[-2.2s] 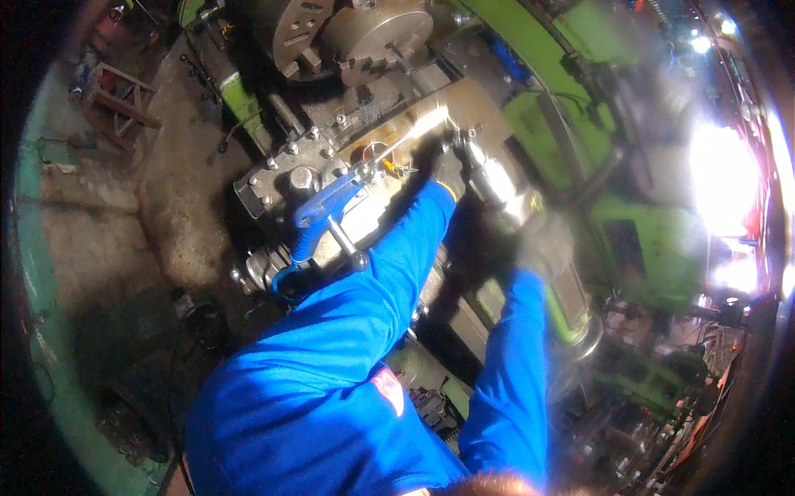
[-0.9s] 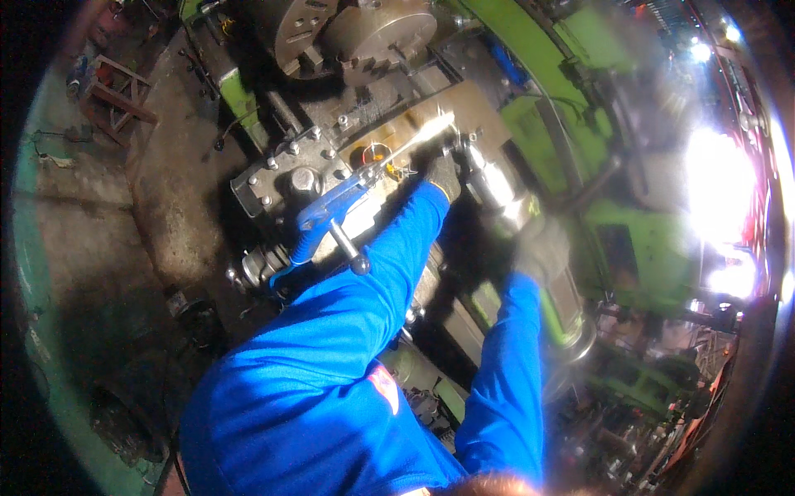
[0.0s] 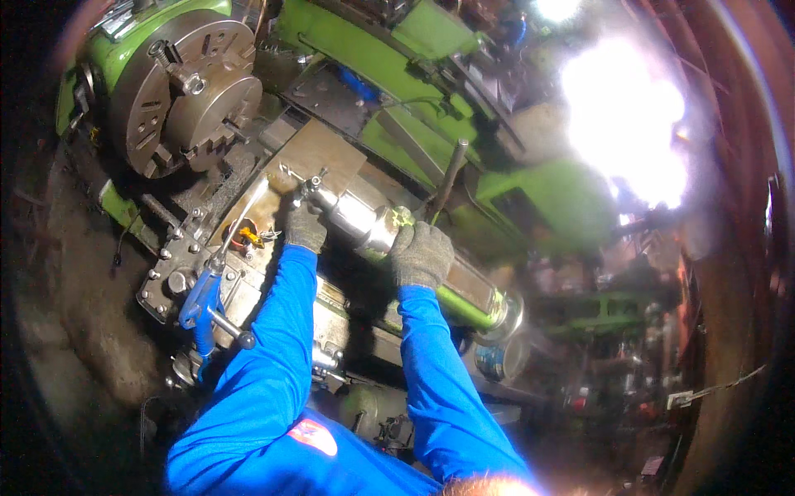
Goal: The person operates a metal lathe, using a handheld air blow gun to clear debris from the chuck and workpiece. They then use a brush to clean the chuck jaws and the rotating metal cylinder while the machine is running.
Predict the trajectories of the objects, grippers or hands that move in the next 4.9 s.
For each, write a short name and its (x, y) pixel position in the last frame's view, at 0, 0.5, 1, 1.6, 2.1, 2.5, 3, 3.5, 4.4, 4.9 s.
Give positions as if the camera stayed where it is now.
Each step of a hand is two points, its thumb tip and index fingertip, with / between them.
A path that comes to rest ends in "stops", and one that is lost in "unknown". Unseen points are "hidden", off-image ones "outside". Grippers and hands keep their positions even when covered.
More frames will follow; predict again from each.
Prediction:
shiny steel drill chuck: (324, 198) (320, 195) (346, 193) (342, 192) (346, 193) (338, 195) stops
left hand: (316, 204)/(321, 199) (305, 193)/(312, 185) (325, 202)/(329, 193) (321, 202)/(327, 192) (316, 197)/(323, 191) (312, 192)/(323, 183) (317, 190)/(327, 185) (315, 191)/(324, 188) (312, 191)/(323, 188) (303, 194)/(316, 191)

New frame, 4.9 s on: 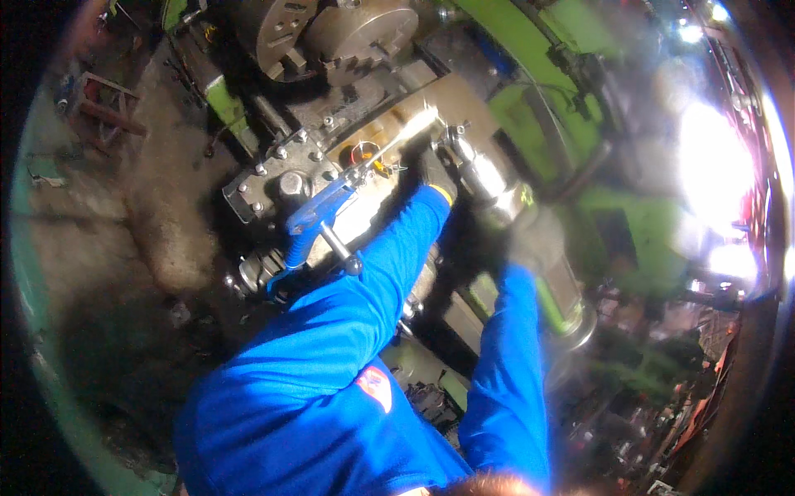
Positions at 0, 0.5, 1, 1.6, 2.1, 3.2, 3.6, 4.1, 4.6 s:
shiny steel drill chuck: (462, 149) (463, 145) (463, 145) (454, 132) stops
left hand: (428, 137)/(441, 138) (453, 259)/(449, 249) (376, 256)/(365, 236) (370, 248)/(363, 237) stops
right hand: (531, 207)/(538, 213) (531, 202)/(536, 210) (498, 159)/(506, 153) (448, 119)/(455, 116) (453, 126)/(462, 123) (453, 125)/(461, 119) (443, 125)/(460, 114) (450, 122)/(458, 116) (455, 122)/(462, 117)

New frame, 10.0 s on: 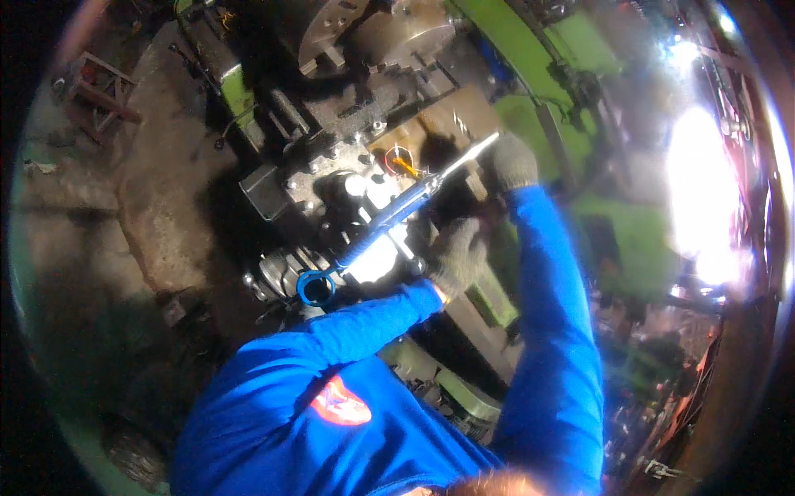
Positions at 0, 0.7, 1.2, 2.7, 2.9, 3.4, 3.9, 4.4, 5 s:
steel twist drill bit: (462, 126) (462, 126) (462, 126) (481, 126) (503, 136) (539, 187) (546, 192) (529, 197) (509, 198)
left hand: (484, 239)/(478, 228) (446, 152)/(455, 144) (452, 138)/(466, 139) (490, 137)/(490, 141) (509, 154)/(513, 154) (528, 202)/(532, 189) (539, 199)/(544, 192) (525, 204)/(526, 192) (492, 205)/(511, 194)
right hand: (492, 145)/(495, 141) (523, 181)/(537, 180) (523, 179)/(535, 184) (521, 179)/(530, 184) (521, 179)/(529, 183) (511, 188)/(523, 182) (512, 184)/(518, 171) (514, 184)/(523, 185) (510, 182)/(518, 183)

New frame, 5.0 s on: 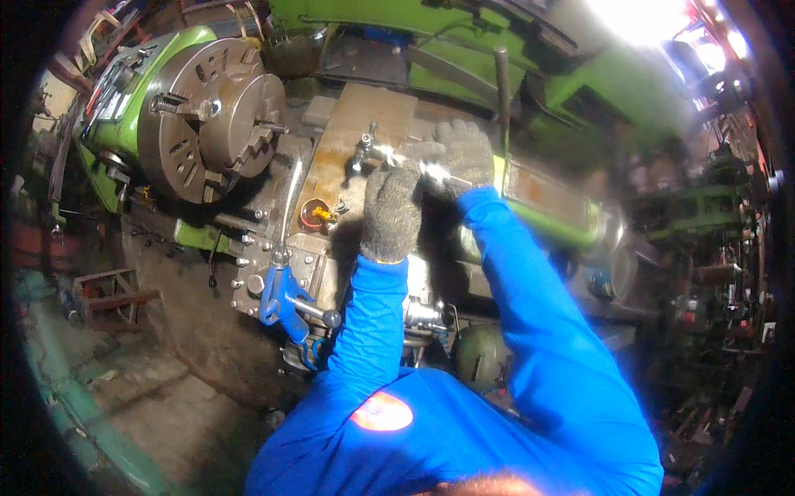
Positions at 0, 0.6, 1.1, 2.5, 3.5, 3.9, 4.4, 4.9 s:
steel twist drill bit: (425, 167) (431, 159) (428, 154) (330, 157) (334, 137) (330, 137) (334, 138) (335, 144)
left hand: (411, 189)/(417, 166) (425, 155)/(435, 147) (404, 163)/(414, 152) (358, 151)/(360, 148) (359, 127)/(354, 126) (362, 127)/(360, 124) stops
right hand: (428, 146)/(440, 138) (440, 145)/(446, 132) (434, 144)/(447, 133) (429, 134)/(447, 129) (434, 133)/(450, 128) (425, 132)/(443, 126) (434, 133)/(450, 128) (435, 134)/(452, 129)

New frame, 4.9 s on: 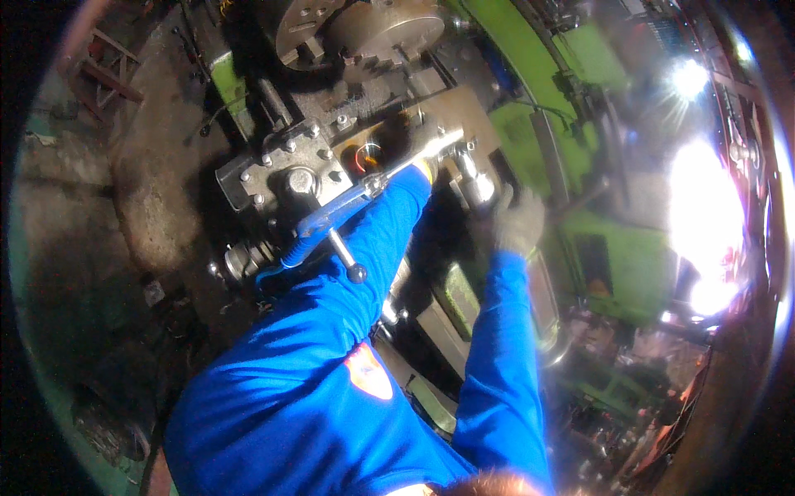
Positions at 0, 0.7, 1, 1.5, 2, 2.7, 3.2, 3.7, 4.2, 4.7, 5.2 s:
steel twist drill bit: (422, 120) (432, 117) (437, 117) (439, 117) (436, 115) (430, 112) (438, 114) (443, 116) (448, 119) (432, 110) hidden
shiny steel drill chuck: (467, 165) (467, 165) (467, 165) (467, 165) (467, 165) (467, 165) (465, 156) (467, 154) (464, 150) (451, 137) (463, 144)
left hand: (457, 128)/(458, 126) (449, 130)/(443, 120) (448, 128)/(442, 125) (451, 120)/(449, 111) (448, 118)/(450, 114) (444, 116)/(445, 111) (442, 115)/(442, 116) (452, 118)/(456, 116) (457, 123)/(467, 121) (429, 115)/(434, 109) unknown
right hand: (508, 188)/(520, 195) (509, 187)/(520, 193) (509, 187)/(520, 196) (509, 186)/(520, 193) (507, 185)/(517, 193) (476, 163)/(492, 168) (461, 142)/(475, 143) (469, 149)/(475, 146) (460, 140)/(467, 134) (445, 121)/(447, 120) (456, 129)/(458, 127)

